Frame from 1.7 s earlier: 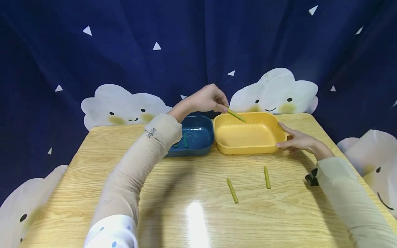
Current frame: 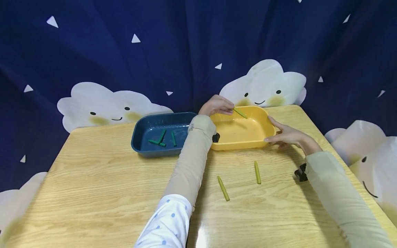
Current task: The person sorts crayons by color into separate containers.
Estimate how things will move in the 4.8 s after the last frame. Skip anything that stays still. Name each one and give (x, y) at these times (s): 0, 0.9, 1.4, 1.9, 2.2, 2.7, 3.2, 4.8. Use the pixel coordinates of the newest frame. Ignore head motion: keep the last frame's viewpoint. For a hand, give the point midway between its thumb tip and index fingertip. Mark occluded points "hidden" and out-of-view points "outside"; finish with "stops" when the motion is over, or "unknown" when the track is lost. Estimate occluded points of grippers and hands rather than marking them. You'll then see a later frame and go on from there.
yellow crayon: (239, 113) (232, 129) stops
left hand: (236, 108) (241, 111) (247, 110) (239, 126) (233, 138) (226, 165) (222, 181) unknown

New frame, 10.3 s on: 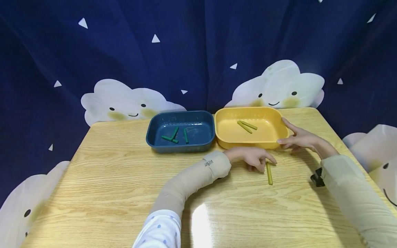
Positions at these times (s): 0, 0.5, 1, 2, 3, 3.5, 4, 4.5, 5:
yellow crayon: (269, 173) (266, 174) (266, 175) (269, 154) (276, 115) (263, 101) (252, 113) (248, 125) (251, 127)
left hand: (272, 167) (265, 171) (264, 172) (263, 151) (270, 113) (262, 98) (250, 107) (250, 111) (247, 102)

